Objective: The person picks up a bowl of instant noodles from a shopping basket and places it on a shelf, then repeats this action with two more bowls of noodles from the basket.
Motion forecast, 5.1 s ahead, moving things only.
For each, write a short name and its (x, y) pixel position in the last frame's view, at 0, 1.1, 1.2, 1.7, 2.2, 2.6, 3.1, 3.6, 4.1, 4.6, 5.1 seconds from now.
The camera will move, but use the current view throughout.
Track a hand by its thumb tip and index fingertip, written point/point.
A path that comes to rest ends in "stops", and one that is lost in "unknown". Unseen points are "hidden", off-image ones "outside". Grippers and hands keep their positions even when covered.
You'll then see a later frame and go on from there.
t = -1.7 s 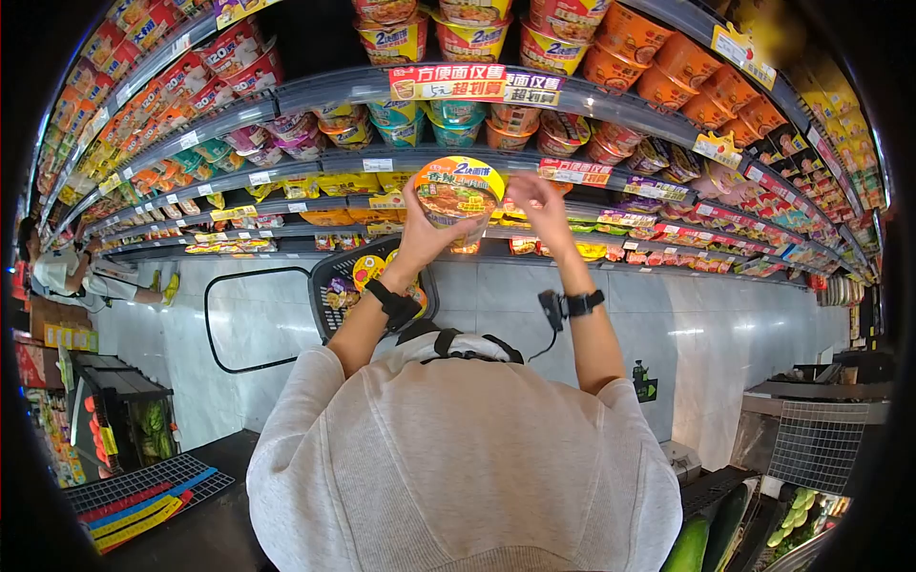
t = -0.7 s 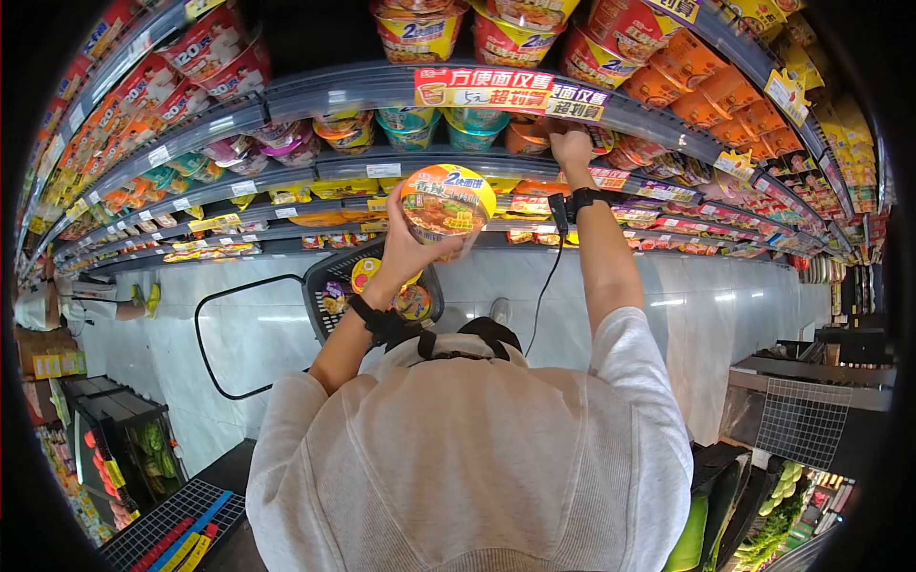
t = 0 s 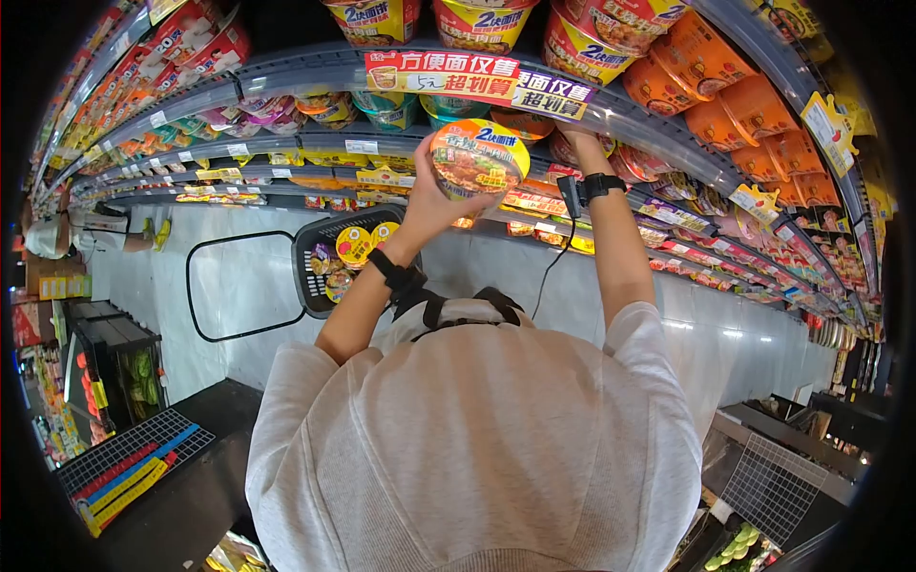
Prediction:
orange and yellow instant noodle bowl: (478, 162) (528, 123) (529, 123) (526, 127) (525, 127) (526, 126) (527, 126) (524, 128) (522, 120) stops
left hand: (491, 199)/(439, 134) (551, 138)/(506, 91) (547, 137)/(507, 92) (523, 137)/(497, 100) (520, 137)/(497, 105) (526, 142)/(498, 106) (526, 136)/(500, 117) (521, 147)/(497, 123) (458, 253)/(449, 237) (356, 294)/(354, 291) (332, 297)/(331, 298)

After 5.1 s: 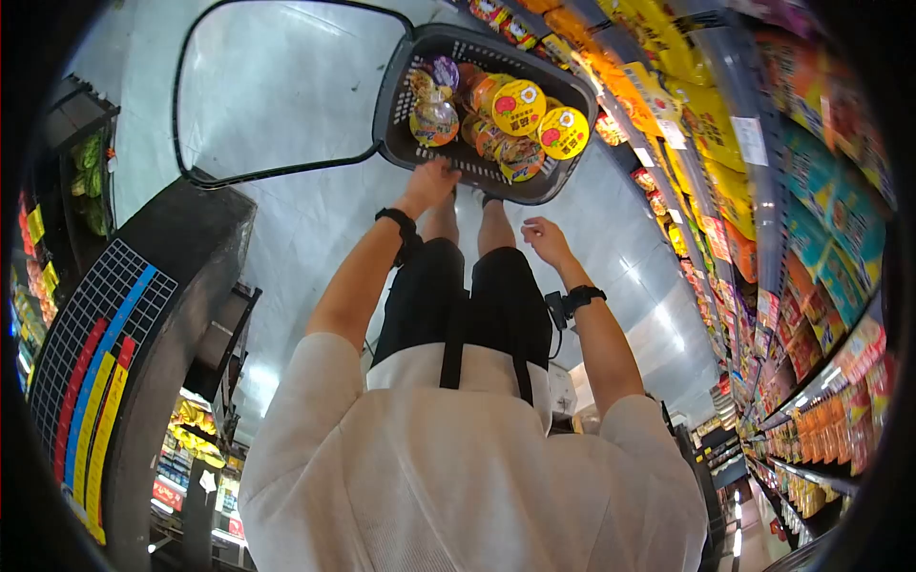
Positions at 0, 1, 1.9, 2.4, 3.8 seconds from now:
orange and yellow instant noodle bowl: (434, 123) (436, 121) (459, 170) (534, 357) hidden
left hand: (460, 175)/(449, 167) (432, 130)/(423, 116) (434, 181)/(405, 171) (499, 355)/(473, 283) unknown
right hand: (522, 230)/(526, 224) (438, 130)/(457, 116) (483, 179)/(504, 153) (555, 375)/(617, 319) unknown

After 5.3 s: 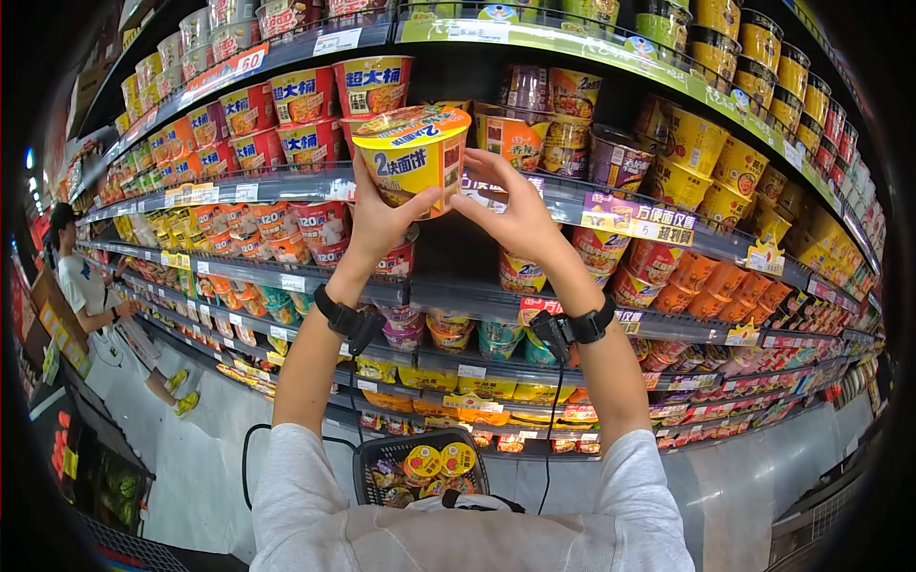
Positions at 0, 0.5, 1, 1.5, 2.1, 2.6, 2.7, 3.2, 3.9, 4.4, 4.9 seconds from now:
orange and yellow instant noodle bowl: (414, 157) (451, 142) (447, 135) (437, 122) (446, 127) (442, 125) (442, 129) (443, 119) (444, 125) (454, 135) (447, 133)
left hand: (435, 189)/(389, 138) (468, 168)/(407, 119) (436, 152)/(400, 118) (426, 151)/(398, 118) (440, 154)/(419, 124) (440, 157)/(422, 122) (442, 157)/(424, 127) (449, 156)/(422, 126) (435, 127)/(433, 120) (433, 121)/(431, 114) (457, 140)/(440, 107)
right hand: (454, 203)/(468, 153) (468, 184)/(493, 138) (437, 186)/(491, 119) (436, 164)/(480, 113) (438, 145)/(488, 119) (432, 151)/(486, 104) (431, 153)/(482, 107) (452, 145)/(471, 116) (466, 127)/(472, 107) (495, 119)/(497, 113) (508, 103)/(511, 90)

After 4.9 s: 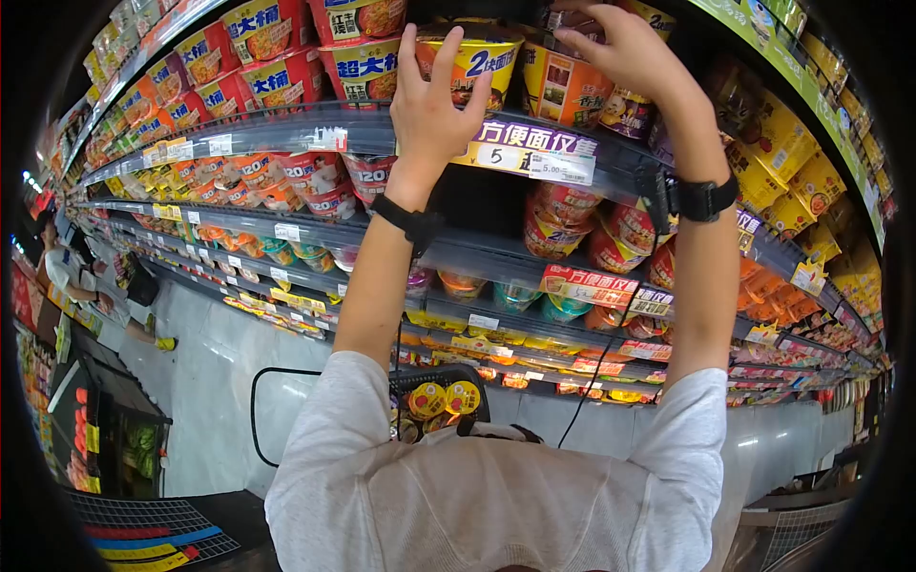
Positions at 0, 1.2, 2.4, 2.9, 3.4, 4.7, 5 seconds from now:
orange and yellow instant noodle bowl: (469, 69) (458, 63) (438, 60) (439, 60) (440, 60) (448, 54) (450, 56)
left hand: (484, 77)/(460, 31) (482, 87)/(435, 40) (469, 92)/(437, 52) unknown
right hand: (568, 37)/(571, 18) (475, 8)/(491, 9) (470, 18)/(467, 9) (468, 19)/(457, 9) (477, 16)/(472, 2) (499, 28)/(502, 15) (503, 20)/(511, 14)

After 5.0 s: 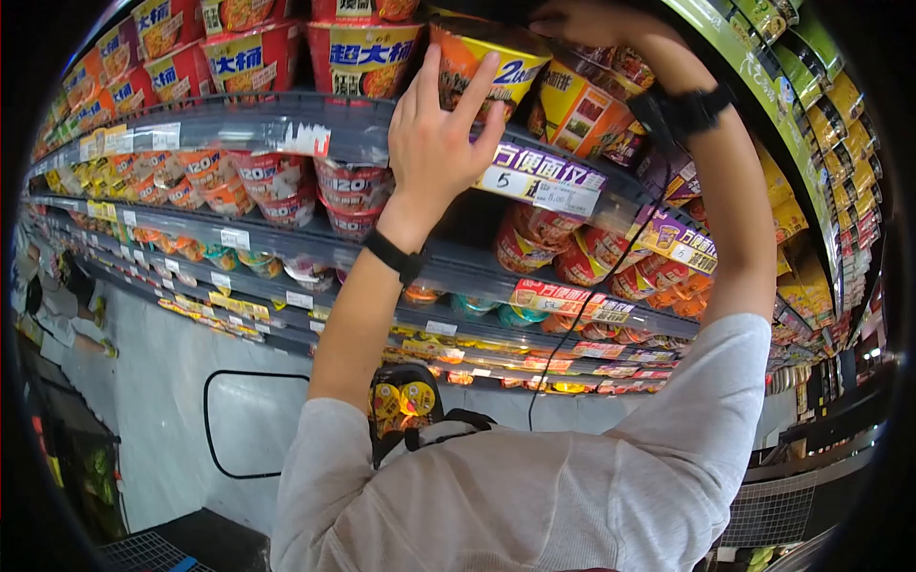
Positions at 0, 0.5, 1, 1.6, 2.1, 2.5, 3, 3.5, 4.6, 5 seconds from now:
orange and yellow instant noodle bowl: (487, 66) (498, 83) (507, 104) hidden hidden hidden hidden hidden hidden hidden
left hand: (494, 105)/(499, 57) (495, 110)/(482, 72) (510, 258)/(512, 238) (412, 453)/(410, 450) (362, 473)/(357, 474) (329, 486)/(327, 486) (340, 438)/(339, 436) (358, 444)/(355, 443) stops
right hand: (535, 31)/(535, 24) (633, 117)/(626, 78) (587, 291)/(581, 273) (526, 425)/(523, 421) (449, 443)/(448, 437) (399, 460)/(400, 457) (379, 441)/(383, 442) (361, 433)/(369, 427) (370, 434)/(372, 428) (375, 438)/(379, 436)

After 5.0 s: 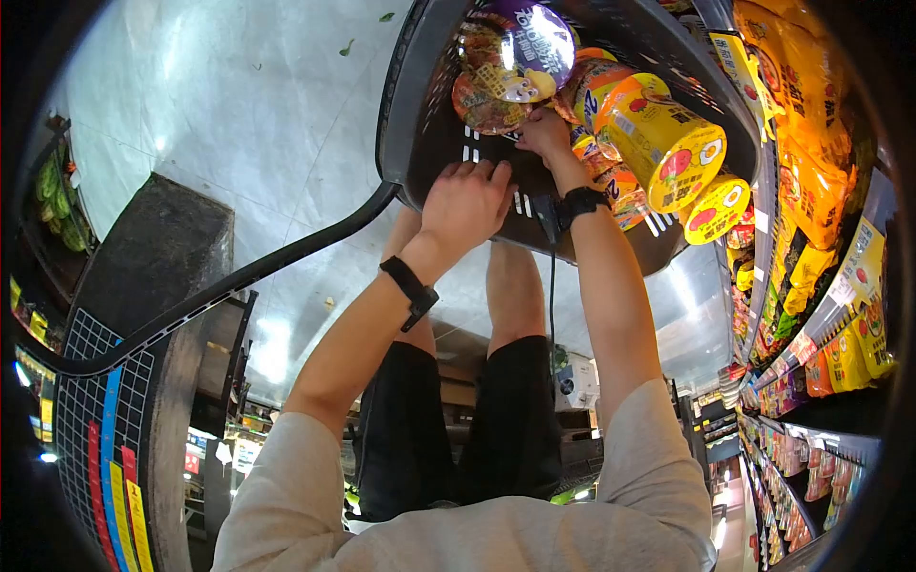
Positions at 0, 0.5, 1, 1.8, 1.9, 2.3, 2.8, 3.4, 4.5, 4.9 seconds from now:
orange and yellow instant noodle bowl: (490, 104) (546, 146) (540, 413) hidden hidden hidden hidden hidden hidden hidden
left hand: (510, 189)/(502, 170) (516, 191)/(493, 151) (479, 413)/(464, 278) unknown
right hand: (515, 127)/(523, 122) (561, 184)/(560, 182) (583, 417)/(580, 410) outside/(301, 554) (322, 571)/(323, 555) outside unknown

